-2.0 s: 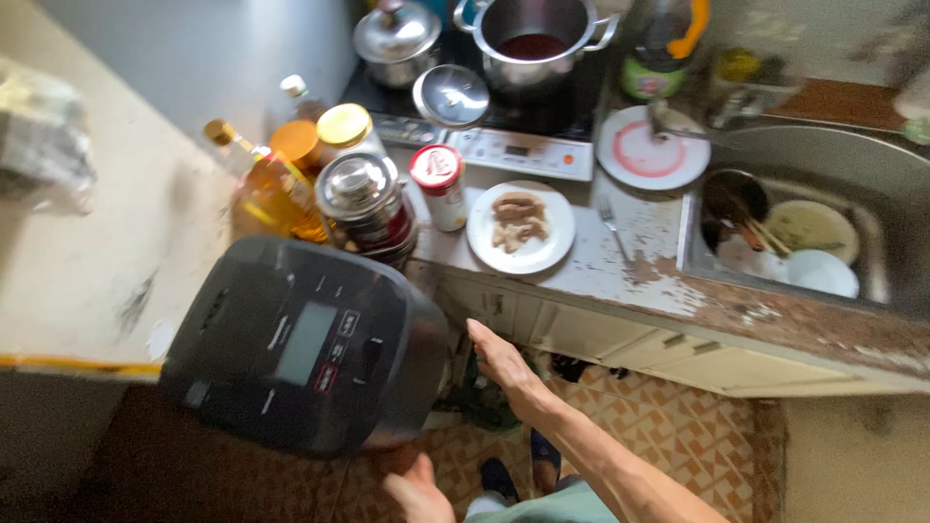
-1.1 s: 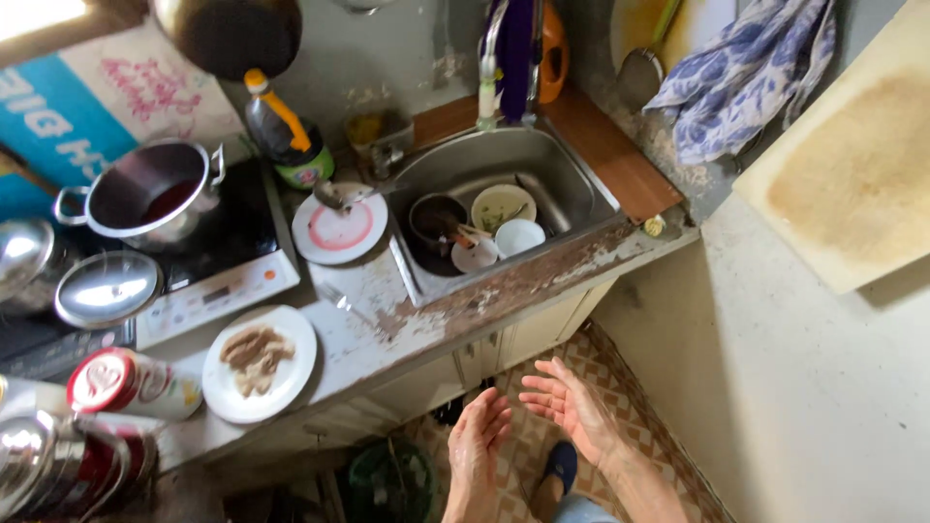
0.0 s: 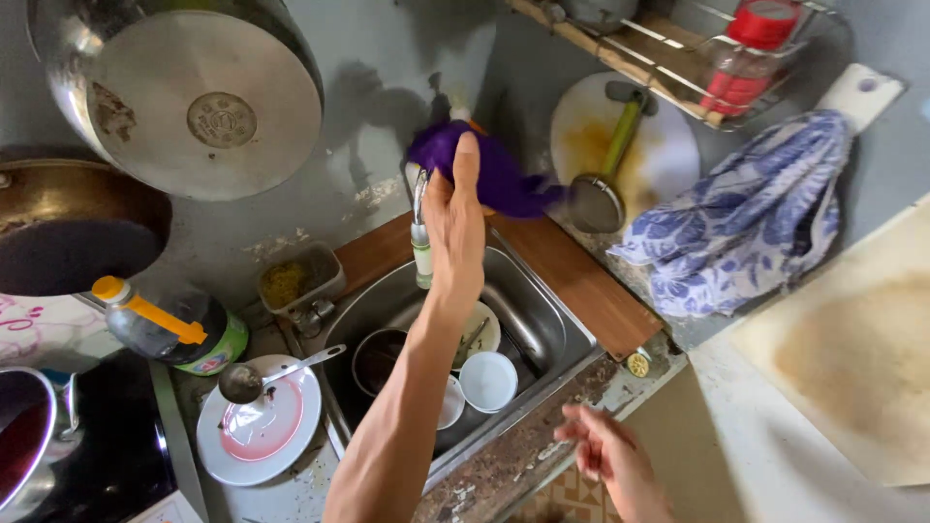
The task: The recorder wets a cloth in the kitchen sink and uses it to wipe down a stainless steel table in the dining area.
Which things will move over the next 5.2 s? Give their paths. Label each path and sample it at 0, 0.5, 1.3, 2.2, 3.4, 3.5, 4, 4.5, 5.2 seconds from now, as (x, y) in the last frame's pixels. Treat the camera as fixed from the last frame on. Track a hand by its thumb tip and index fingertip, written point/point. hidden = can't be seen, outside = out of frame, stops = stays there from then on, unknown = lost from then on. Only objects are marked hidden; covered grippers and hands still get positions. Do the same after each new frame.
purple cloth: (487, 171) (541, 373) (478, 343) (481, 305) (485, 340) (471, 337) (482, 336) (489, 357) (469, 287)
chrome gooseneck faucet: (420, 196) (420, 196) (450, 179) (480, 184) (480, 184) (480, 184) (471, 174) (460, 178) (460, 178)
left hand: (470, 154)/(478, 164) (551, 389)/(521, 395) (438, 326)/(456, 311) (483, 310)/(471, 294) (458, 299)/(465, 300) (442, 291)/(463, 297) (445, 311)/(462, 312) (463, 332)/(442, 315) (431, 247)/(435, 226)
right hand: (590, 416)/(567, 418) (537, 323)/(519, 305) (424, 205)/(412, 193) (499, 289)/(487, 301) (478, 294)/(474, 303) (478, 311)/(473, 306) (476, 243)/(466, 232) (490, 329)/(476, 335) (453, 360)/(450, 303)

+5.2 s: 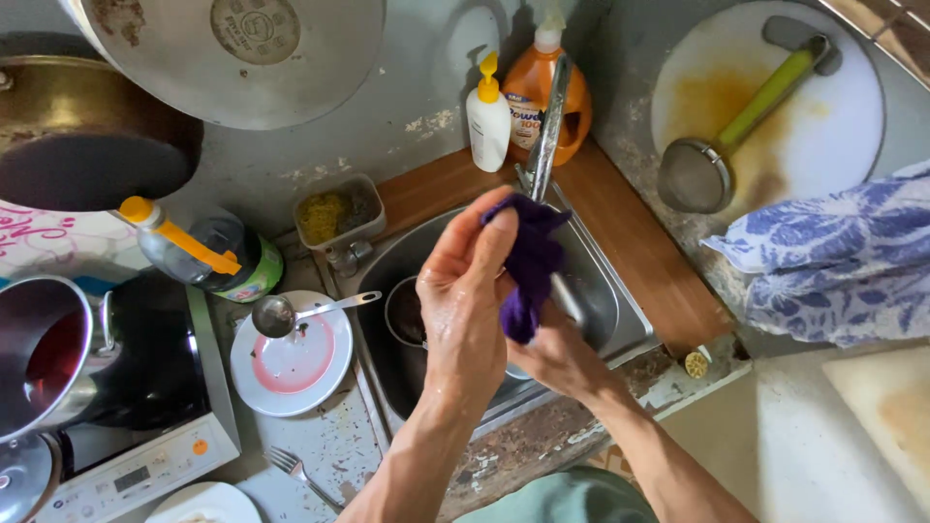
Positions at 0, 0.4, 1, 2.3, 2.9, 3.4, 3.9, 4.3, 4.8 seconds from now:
purple cloth: (530, 261) (476, 276) (532, 273) (604, 315) (558, 326) (425, 394) (438, 372) (459, 381) (469, 394)
left hand: (504, 223)/(510, 194) (376, 275)/(372, 260) (554, 326)/(544, 294) (627, 339)/(626, 333) (577, 348)/(569, 358) (451, 404)/(485, 401) (468, 386)/(472, 386) (472, 384)/(462, 382) (477, 398)/(459, 392)
right hand: (501, 341)/(506, 277) (532, 294)/(534, 247) (526, 265)/(506, 225) (607, 289)/(604, 281) (566, 301)/(573, 300) (454, 306)/(393, 317) (393, 347)/(395, 342) (441, 324)/(442, 328) (475, 335)/(467, 340)

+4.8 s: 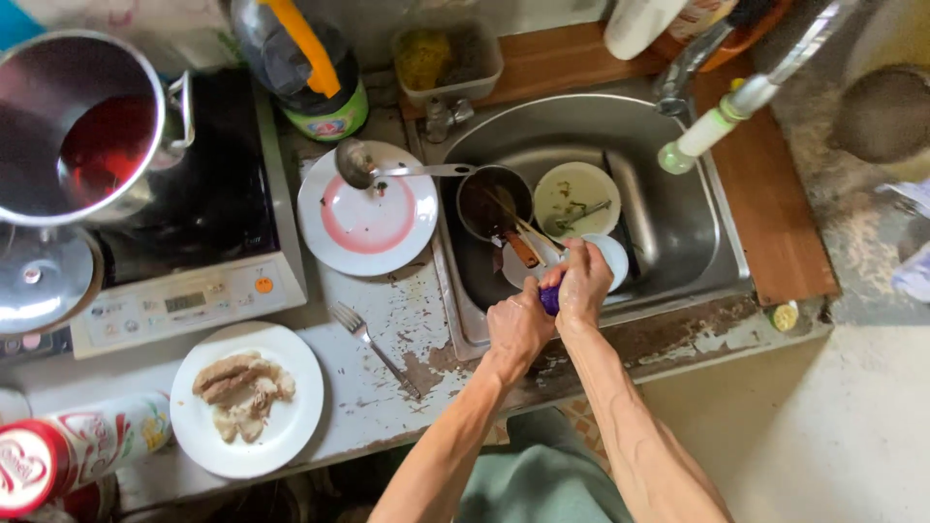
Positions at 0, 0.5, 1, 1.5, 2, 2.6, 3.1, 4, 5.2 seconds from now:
purple cloth: (549, 299) (544, 251) outside outside outside outside outside outside outside
left hand: (553, 306)/(534, 295) (542, 273)/(523, 236) outside outside outside outside outside outside outside
right hand: (576, 240)/(561, 244) (630, 267)/(624, 244) outside outside outside outside outside outside outside

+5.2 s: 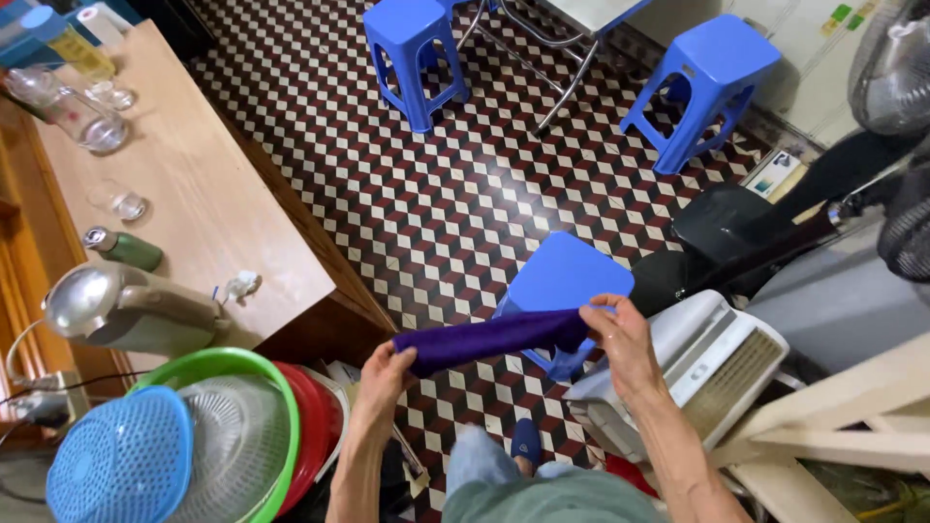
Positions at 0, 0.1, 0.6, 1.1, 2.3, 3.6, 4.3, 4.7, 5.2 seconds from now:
purple cloth: (491, 340) (492, 307) (459, 154) (462, 87) outside outside outside outside outside
left hand: (411, 350)/(416, 339) (405, 312)/(394, 301) (389, 141)/(389, 127) (406, 44)/(406, 43) outside outside outside outside outside
right hand: (585, 311)/(591, 301) (579, 275)/(581, 255) (525, 138)/(525, 131) (524, 75)/(531, 67) outside outside outside outside outside

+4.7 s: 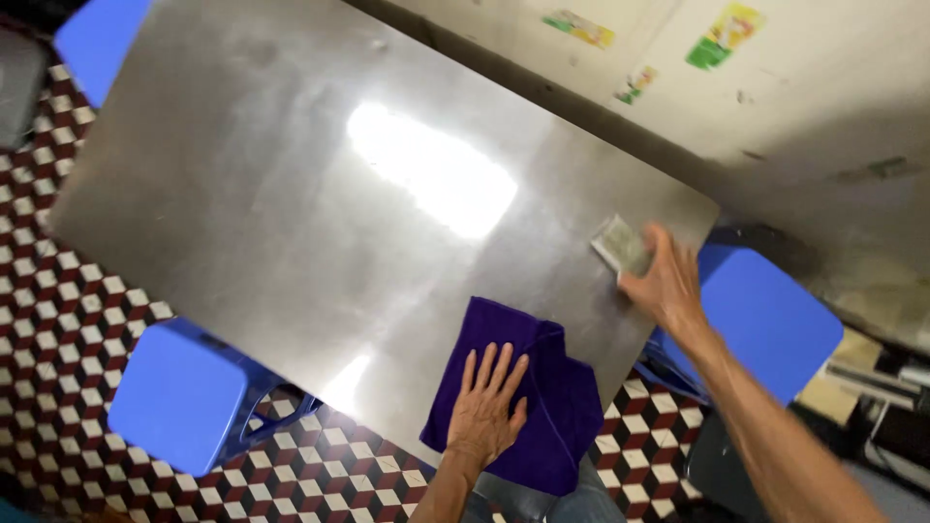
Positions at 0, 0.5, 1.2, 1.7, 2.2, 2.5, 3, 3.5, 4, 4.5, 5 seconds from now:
purple cloth: (514, 395) (535, 368) (535, 368) (535, 368) (535, 368) (535, 368) (535, 368) (535, 368) (526, 388) (501, 426) (567, 332)
small clear plastic packet: (620, 244) (414, 493) outside outside outside outside hidden hidden hidden hidden hidden
left hand: (525, 400)/(523, 353) (394, 517)/(413, 499) outside outside outside outside outside outside (464, 453)/(461, 416) (480, 434)/(491, 398) (561, 328)/(576, 291)
right hand: (621, 278)/(647, 224) outside/(421, 458) outside outside outside outside outside outside (497, 476)/(512, 455) (488, 441)/(520, 423) (572, 326)/(610, 316)

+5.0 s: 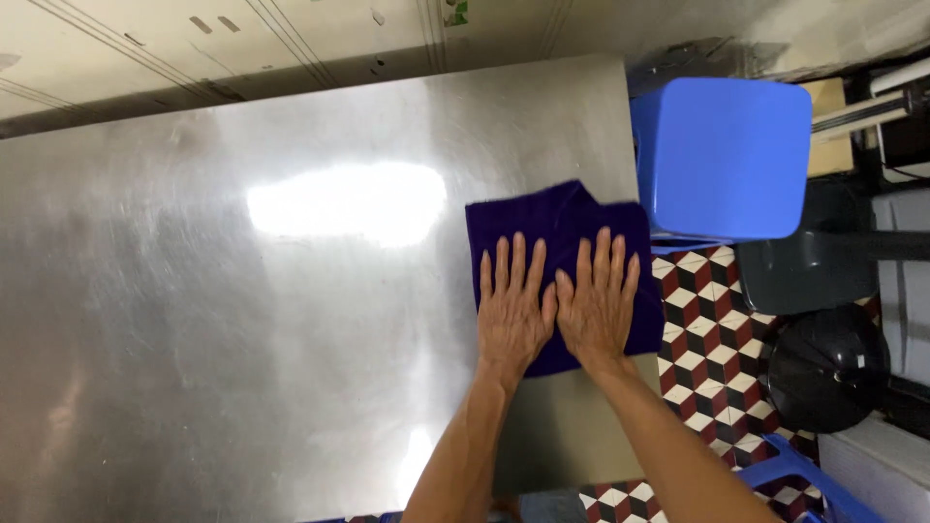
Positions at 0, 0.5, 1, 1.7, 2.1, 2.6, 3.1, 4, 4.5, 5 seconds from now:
purple cloth: (561, 276) (545, 125) (541, 118) (513, 412) (478, 220) (456, 110) (488, 269) (395, 288) (358, 152) (370, 268)
left hand: (551, 287)/(539, 242) (542, 122)/(527, 74) (531, 120)/(513, 76) (484, 448)/(470, 407) (446, 236)/(423, 192) (409, 83)/(382, 43) (457, 287)/(435, 248) (355, 310)/(337, 271) (311, 164)/(284, 124) (324, 296)/(300, 256)
right hand: (560, 275)/(588, 240) (551, 111)/(570, 72) (541, 105)/(559, 63) (495, 432)/(515, 391) (459, 225)/(476, 180) (416, 71)/(423, 30) (471, 278)/(484, 236) (368, 299)/(375, 255) (322, 151)/(326, 101) (337, 285)/(333, 239)

